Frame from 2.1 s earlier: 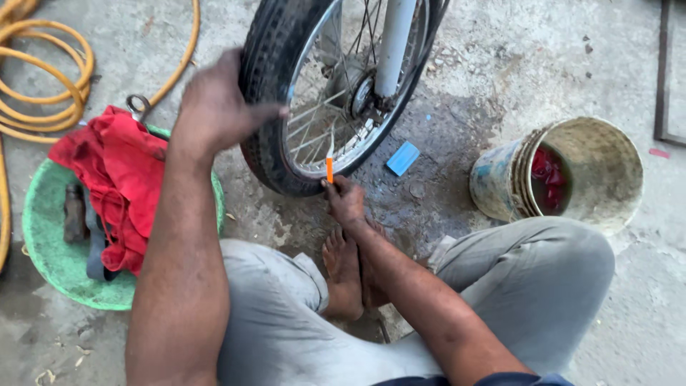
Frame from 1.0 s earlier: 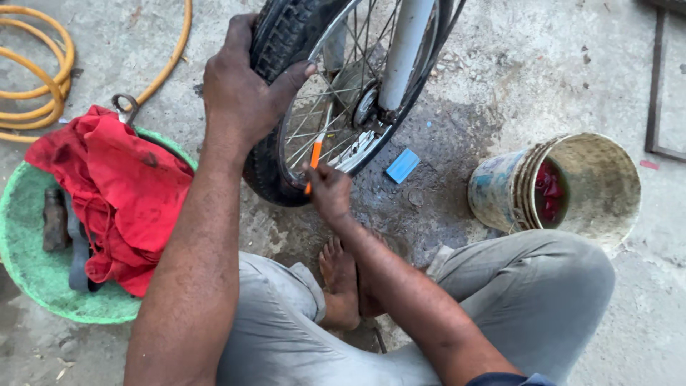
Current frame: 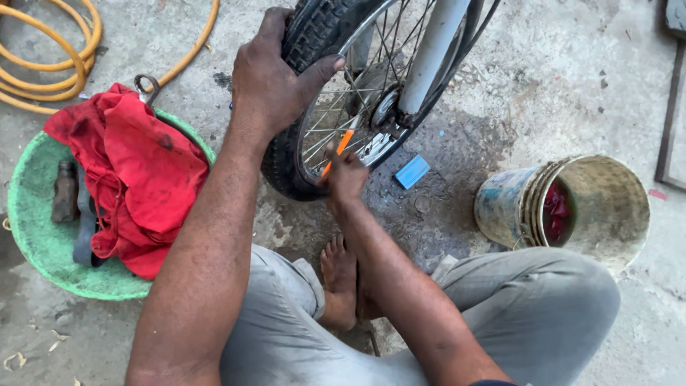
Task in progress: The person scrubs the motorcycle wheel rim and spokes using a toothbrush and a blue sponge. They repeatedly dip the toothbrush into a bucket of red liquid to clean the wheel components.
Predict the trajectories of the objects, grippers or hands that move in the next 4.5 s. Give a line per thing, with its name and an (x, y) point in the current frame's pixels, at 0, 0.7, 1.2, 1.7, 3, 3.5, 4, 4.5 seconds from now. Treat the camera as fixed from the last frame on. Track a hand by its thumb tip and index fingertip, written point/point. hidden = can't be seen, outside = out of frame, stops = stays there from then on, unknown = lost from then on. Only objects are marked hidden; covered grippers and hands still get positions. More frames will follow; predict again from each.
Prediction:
orange and white toothbrush: (344, 143) (359, 126) (347, 196) (351, 170) (346, 126) (351, 136) (341, 156) (337, 150)
spoked motorcycle front wheel: (367, 91) (394, 74) (383, 123) (385, 97) (378, 95) (382, 100) (383, 105) (386, 108)
left hand: (341, 63)/(298, 23) (337, 107)/(276, 22) (346, 90)/(273, 3) (339, 77)/outside (342, 72)/outside (343, 75)/outside (346, 77)/(295, 7) (344, 74)/(307, 22)
right hand: (334, 139)/(336, 154) (346, 143)/(346, 151) (340, 206)/(340, 216) (351, 187)/(345, 199) (347, 152)/(338, 164) (347, 148)/(336, 164) (338, 158)/(330, 171) (351, 144)/(333, 158)

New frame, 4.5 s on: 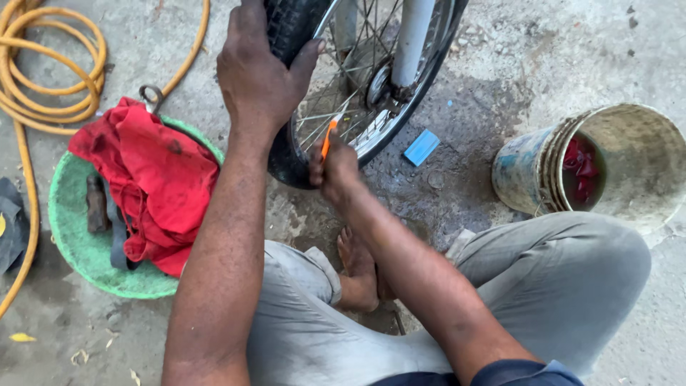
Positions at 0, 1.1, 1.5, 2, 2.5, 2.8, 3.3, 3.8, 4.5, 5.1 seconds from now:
orange and white toothbrush: (331, 129) (354, 121) (355, 114) (352, 134) (343, 123) (341, 146) (354, 119) (346, 121) (360, 182) (435, 135)
left hand: (315, 44)/outside (321, 47)/outside (323, 49)/outside (319, 53)/outside (304, 100)/(241, 26) (305, 71)/(247, 5) (316, 47)/outside (311, 49)/outside (313, 67)/(268, 15) (299, 83)/(284, 44)
right hand: (345, 121)/(328, 137) (346, 134)/(343, 146) (348, 139)/(345, 146) (350, 135)/(347, 145) (344, 137)/(338, 149) (345, 162)/(340, 173) (352, 134)/(345, 145) (349, 122)/(340, 128) (368, 190)/(370, 178) (425, 159)/(452, 128)

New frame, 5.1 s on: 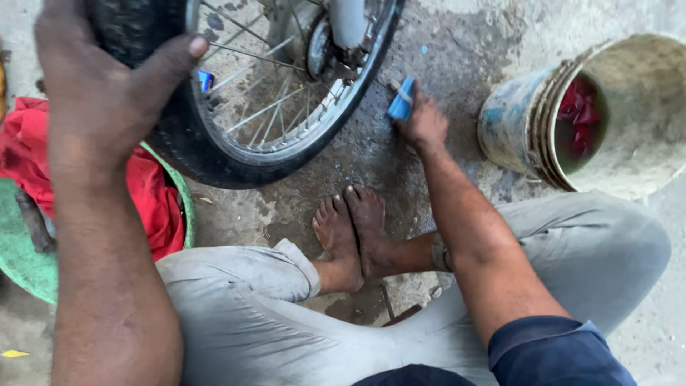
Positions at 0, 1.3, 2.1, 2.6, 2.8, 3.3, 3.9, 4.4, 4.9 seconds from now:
orange and white toothbrush: (404, 96) hidden (444, 79) (462, 72) (468, 69) (448, 70) hidden hidden (464, 111)
spoked motorcycle front wheel: (273, 48) (286, 43) stops
left hand: (181, 73)/(140, 21) (282, 167)/(293, 122) (270, 184)/(263, 142) (263, 188)/(251, 131) (265, 191)/(255, 135) (268, 191)/(260, 137) (250, 166)/(238, 123) (236, 169)/(231, 135) (246, 158)/(248, 123)
right hand: (396, 126)/(423, 86) (544, 124)/(549, 120) (437, 99)/(441, 79) (448, 97)/(452, 88) (461, 83)/(467, 79) (417, 110)/(454, 79) (409, 144)/(412, 130) (575, 193)/(592, 204) (479, 135)/(474, 110)

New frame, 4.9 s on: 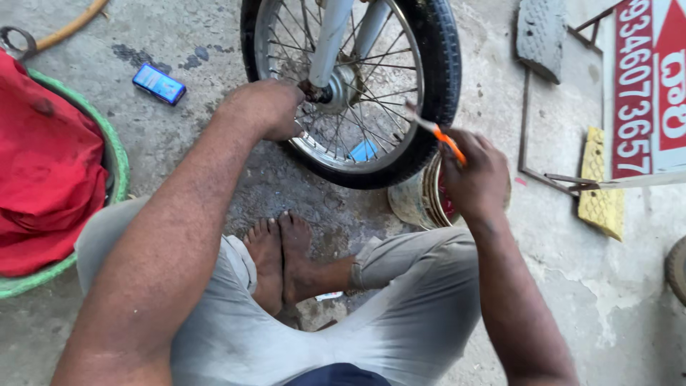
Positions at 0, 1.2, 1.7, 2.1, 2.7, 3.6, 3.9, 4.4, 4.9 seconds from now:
orange and white toothbrush: (439, 133) (389, 85) (374, 76) (386, 86) (377, 88) (381, 93) (379, 84) (373, 90) (378, 87)
left hand: (289, 130)/(292, 110) (276, 117)/(274, 98) (279, 117)/(280, 98) (274, 115)/(276, 99) (273, 113)/(275, 99) (277, 119)/(276, 103) (274, 114)/(277, 103) (279, 116)/(278, 101) (281, 116)/(280, 97)
right hand: (444, 148)/(445, 133) (395, 91)/(394, 90) (388, 95)/(384, 88) (389, 93)/(385, 97) (383, 98)/(375, 93) (396, 98)/(396, 100) (386, 90)/(389, 92) (402, 85)/(389, 84) (402, 86)/(389, 85)

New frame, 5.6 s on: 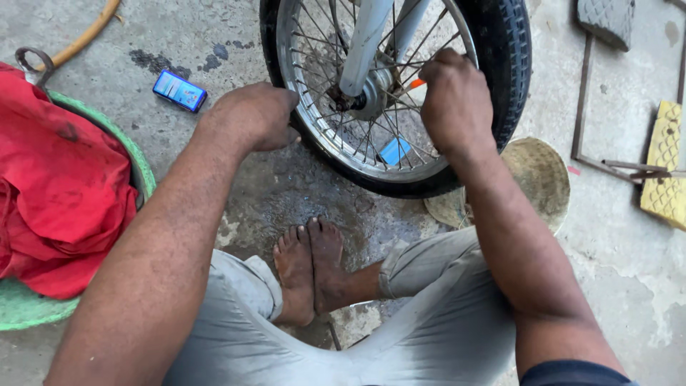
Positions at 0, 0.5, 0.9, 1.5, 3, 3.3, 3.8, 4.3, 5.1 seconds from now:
orange and white toothbrush: (416, 84) (404, 91) (416, 75) (349, 184) (371, 153) (369, 142) (365, 147) (362, 157) (361, 157)
left hand: (288, 138)/(286, 113) (290, 137)/(289, 114) (292, 133)/(292, 112) (319, 147)/(320, 109) (302, 149)/(303, 110) (308, 156)/(311, 115) (308, 156)/(310, 115) stops
right hand: (431, 93)/(415, 89) (426, 89)/(410, 86) (443, 80)/(429, 75) (365, 179)/(364, 171) (369, 164)/(374, 157) (367, 163)/(368, 157) (363, 166)/(361, 169) (361, 167)/(359, 172) (358, 168)/(359, 175)

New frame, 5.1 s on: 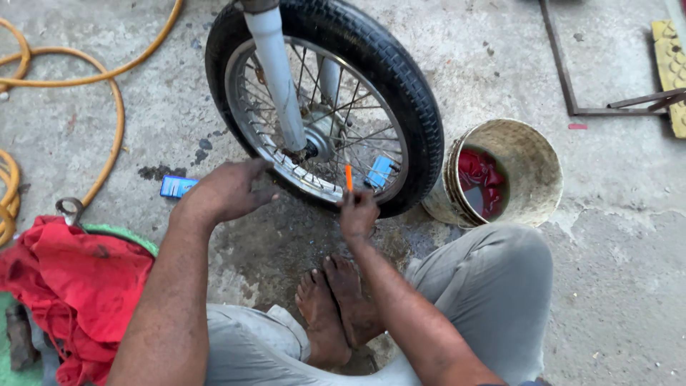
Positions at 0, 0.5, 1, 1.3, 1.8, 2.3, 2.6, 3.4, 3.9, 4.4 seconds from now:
orange and white toothbrush: (348, 175) (341, 173) (345, 167) (344, 164) (344, 179) (342, 188) (344, 171) (346, 154) (332, 148) (344, 153)
left hand: (272, 195)/(266, 161) (274, 195)/(268, 163) (273, 194)/(268, 162) (274, 195)/(269, 163) (279, 193)/(273, 159) (285, 184)/(282, 155) (288, 186)/(285, 154) (313, 136)/(300, 112) (289, 110)/(269, 95) (306, 119)/(289, 110)
right hand: (348, 186)/(352, 191) (342, 192)/(340, 194) (344, 185)/(348, 193) (343, 184)/(346, 194) (341, 188)/(343, 198) (345, 201)/(352, 206) (352, 179)/(357, 171) (354, 158)/(352, 148) (360, 158)/(354, 150) (373, 166)/(366, 155)

